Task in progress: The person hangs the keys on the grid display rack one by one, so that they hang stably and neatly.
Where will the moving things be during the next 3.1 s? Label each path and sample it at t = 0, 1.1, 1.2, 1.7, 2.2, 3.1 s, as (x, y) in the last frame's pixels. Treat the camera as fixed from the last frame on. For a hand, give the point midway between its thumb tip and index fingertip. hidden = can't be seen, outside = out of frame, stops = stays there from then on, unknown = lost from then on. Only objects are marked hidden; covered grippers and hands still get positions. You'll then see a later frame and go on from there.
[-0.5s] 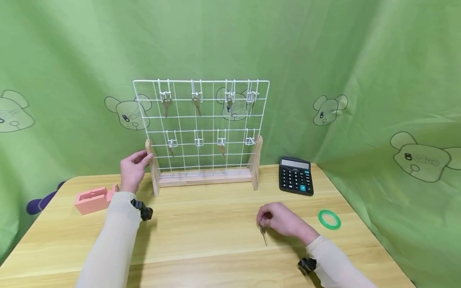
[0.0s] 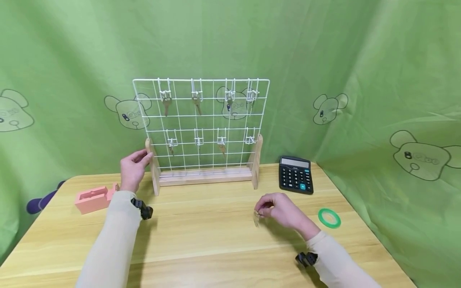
silver key on a ring: (256, 218) (254, 185) (255, 183) (254, 172) (255, 160) (257, 152)
right hand: (269, 210) (266, 178) (266, 175) (266, 164) (268, 153) (267, 142)

